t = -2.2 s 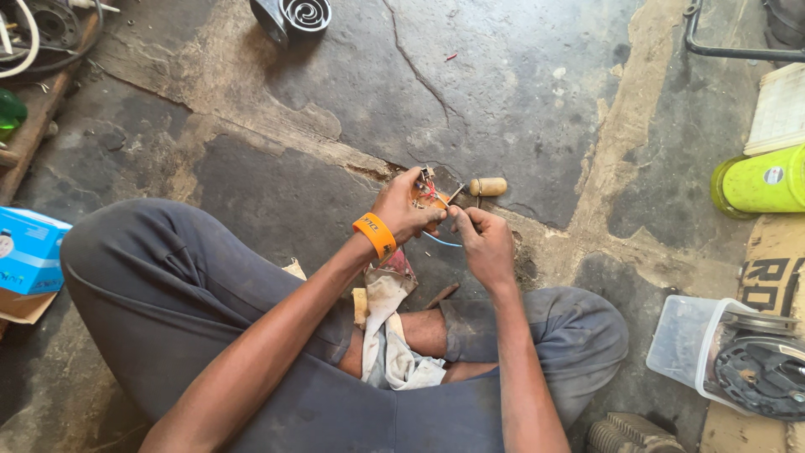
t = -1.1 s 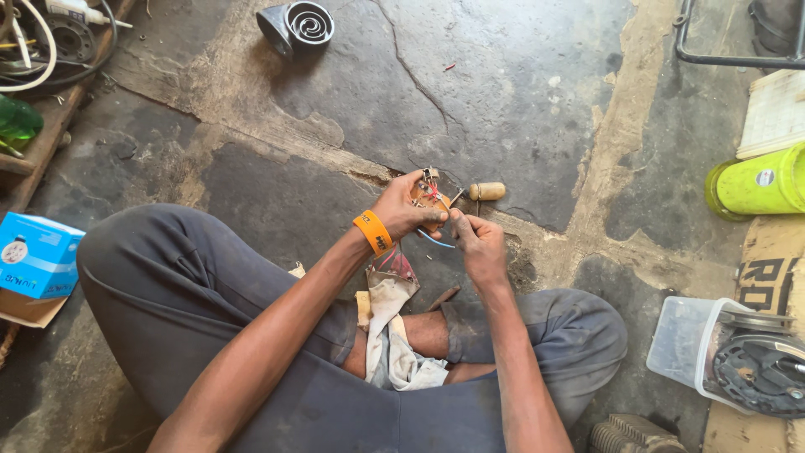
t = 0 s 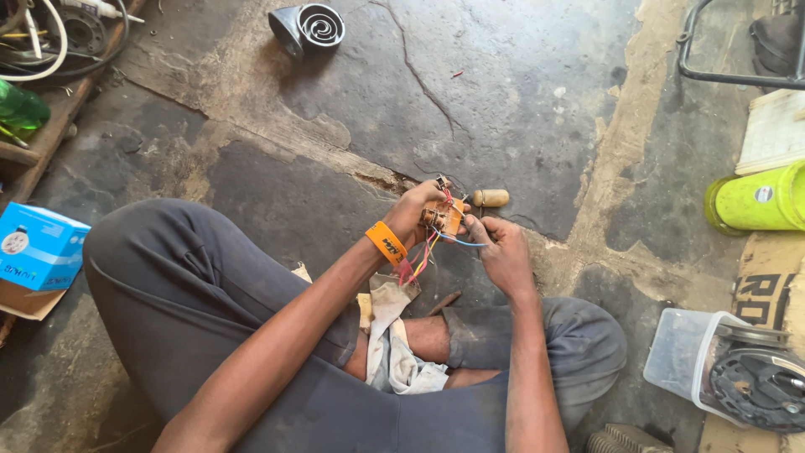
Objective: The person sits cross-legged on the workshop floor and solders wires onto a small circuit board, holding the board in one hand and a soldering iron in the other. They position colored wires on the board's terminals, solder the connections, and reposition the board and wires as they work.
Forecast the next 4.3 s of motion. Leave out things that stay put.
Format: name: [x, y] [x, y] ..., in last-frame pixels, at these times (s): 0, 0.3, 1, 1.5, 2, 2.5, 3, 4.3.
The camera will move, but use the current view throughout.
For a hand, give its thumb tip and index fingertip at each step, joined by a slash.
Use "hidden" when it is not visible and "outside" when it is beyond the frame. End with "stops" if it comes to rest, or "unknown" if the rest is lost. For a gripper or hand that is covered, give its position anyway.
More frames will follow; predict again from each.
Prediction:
small yellow-handled screwdriver: [464, 216] [459, 216] [449, 216] [444, 212] [476, 199] [450, 213] stops
left hand: [439, 190]/[461, 198] [434, 183]/[459, 202] [446, 183]/[448, 206] [430, 174]/[433, 202] [435, 180]/[448, 208] [427, 176]/[435, 201] [432, 178]/[434, 204] [432, 177]/[429, 207]
right hand: [469, 219]/[464, 233] [463, 220]/[459, 236] [450, 215]/[447, 239] [447, 213]/[442, 232] [482, 206]/[473, 235] [453, 214]/[450, 232] [452, 214]/[449, 232] [451, 215]/[453, 242]

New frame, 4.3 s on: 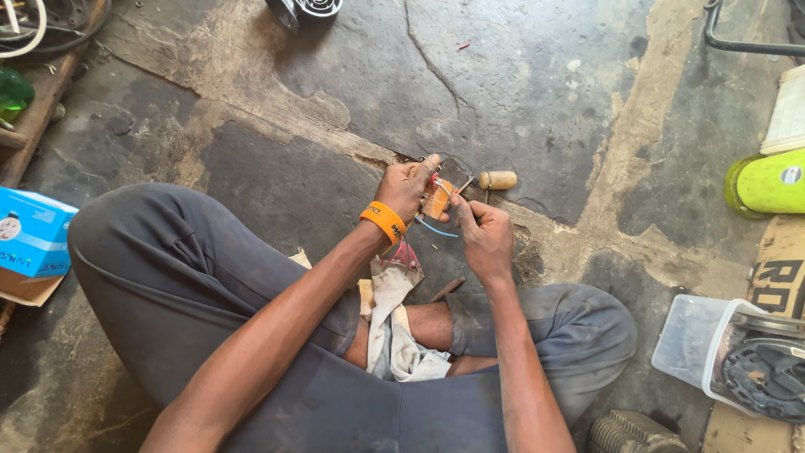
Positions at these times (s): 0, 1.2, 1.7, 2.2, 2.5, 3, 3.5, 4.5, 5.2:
right hand: [455, 196]/[458, 225] [461, 194]/[457, 205] [460, 195]/[459, 210] [462, 192]/[461, 210] [460, 194]/[458, 210] [457, 200]/[461, 223] [452, 199]/[445, 217] [447, 200]/[451, 203] [444, 198]/[468, 228]

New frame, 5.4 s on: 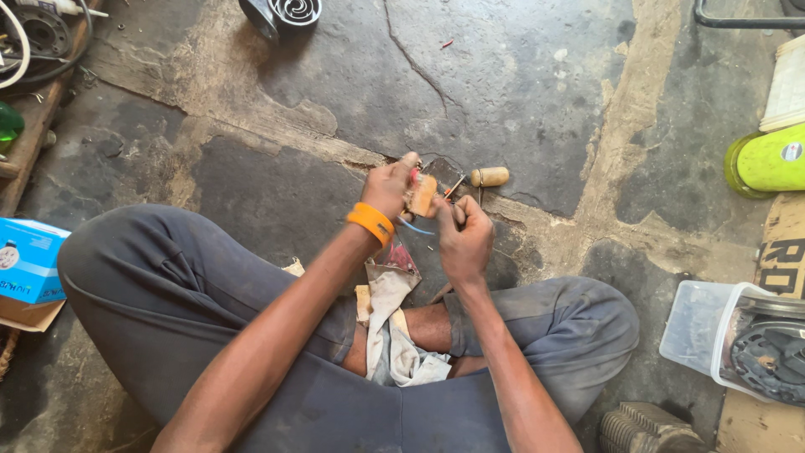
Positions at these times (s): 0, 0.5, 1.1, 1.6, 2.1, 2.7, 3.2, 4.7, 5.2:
small circuit board with orange block and colored wires: [421, 193] [424, 188] [424, 187] [427, 192] [427, 192] [429, 196] [437, 210] hidden [441, 174]
small yellow-handled screwdriver: [436, 198] [450, 187] [441, 191] [441, 193] [442, 192] [483, 179] [460, 179] hidden hidden
left hand: [415, 155]/[422, 186] [410, 152]/[421, 177] [414, 152]/[422, 176] [424, 158]/[422, 180] [421, 156]/[420, 182] [424, 154]/[441, 188] [431, 161]/[443, 185] [450, 147]/[431, 157] [453, 179]/[446, 151]
right hand: [443, 196]/[460, 226] [453, 189]/[464, 216] [445, 191]/[460, 218] [444, 195]/[463, 219] [445, 195]/[457, 216] [487, 180]/[479, 196] [461, 184]/[455, 182] unknown

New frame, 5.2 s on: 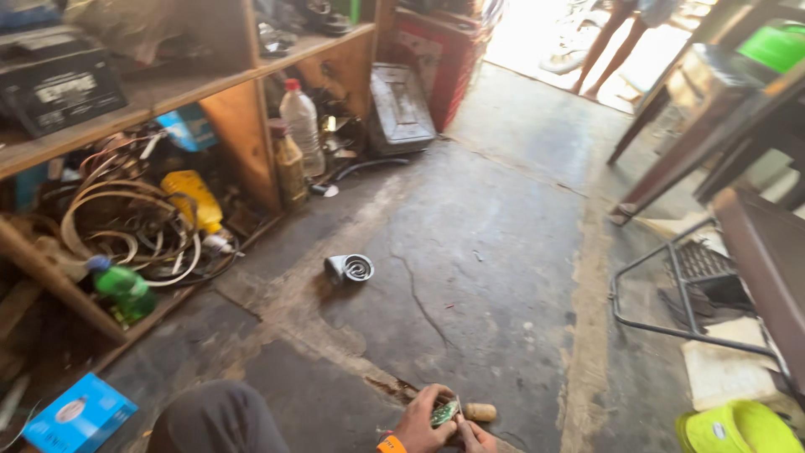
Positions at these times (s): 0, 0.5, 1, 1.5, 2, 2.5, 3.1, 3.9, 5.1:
small circuit board with orange block and colored wires: [444, 413] [439, 441] [445, 437] [451, 432] [456, 433] [445, 442] [449, 445] [449, 436] [453, 424]
small yellow-handled screwdriver: hidden [475, 425] [474, 436] [473, 447] [492, 442] [484, 448] [480, 443] [470, 437] [476, 450]
left hand: [455, 419]/[450, 392] [456, 412]/[452, 427] [460, 412]/[453, 385] outside/[460, 413] [466, 444]/[458, 420] [441, 407]/[453, 440] [445, 412]/[457, 435] [449, 408]/[455, 428] [466, 442]/[468, 405]
right hand: [451, 398]/[449, 391] [452, 438]/[459, 417] [446, 359]/[443, 354] [478, 422]/[461, 433] [468, 449]/[473, 432] outside/[464, 431] [457, 449]/[464, 427] [463, 442]/[463, 434] [473, 440]/[467, 425]

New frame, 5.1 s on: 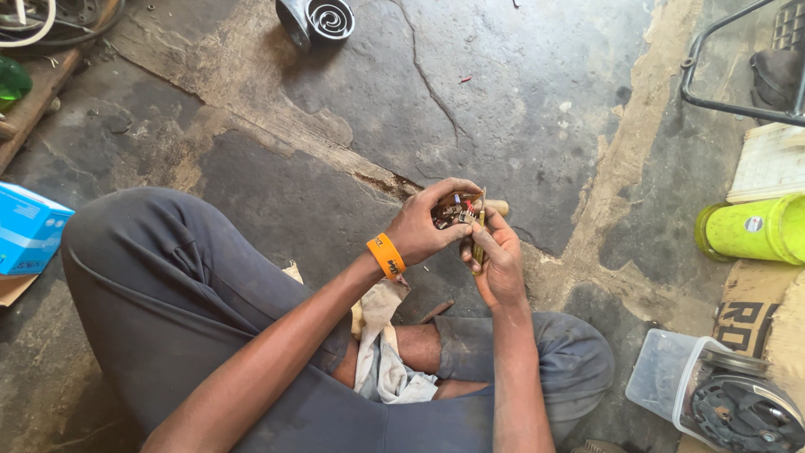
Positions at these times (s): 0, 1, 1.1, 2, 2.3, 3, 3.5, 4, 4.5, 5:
small yellow-handled screwdriver: [479, 234] [469, 226] [466, 222] [466, 217] [461, 218] stops
left hand: [471, 229]/[478, 191] [454, 198]/[448, 194] [448, 192]/[442, 189] [445, 199]/[449, 187] [447, 190]/[443, 194] [434, 181]/[442, 211] [437, 186]/[439, 214] [448, 201]/[452, 219] [451, 212]/[453, 217] [447, 212]/[433, 208]
right hand: [477, 225]/[472, 210] [463, 220]/[463, 200] [463, 221]/[462, 202] [465, 224]/[466, 211] [461, 223]/[463, 214] [457, 222]/[461, 214] [464, 225]/[465, 219] [463, 225]/[464, 221] stops

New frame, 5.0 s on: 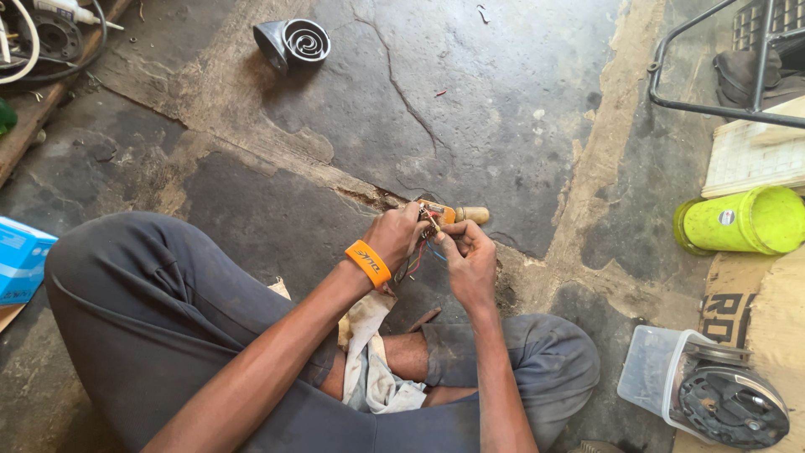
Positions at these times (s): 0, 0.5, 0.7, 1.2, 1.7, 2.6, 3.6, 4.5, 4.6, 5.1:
left hand: [428, 221]/[415, 217] [414, 226]/[417, 214] [416, 225]/[414, 216] [429, 216]/[426, 216] [426, 220]/[430, 210] [425, 219]/[416, 202] [417, 222]/[417, 192] [414, 227]/[417, 221] [415, 226]/[419, 219] [419, 205]/[417, 210]

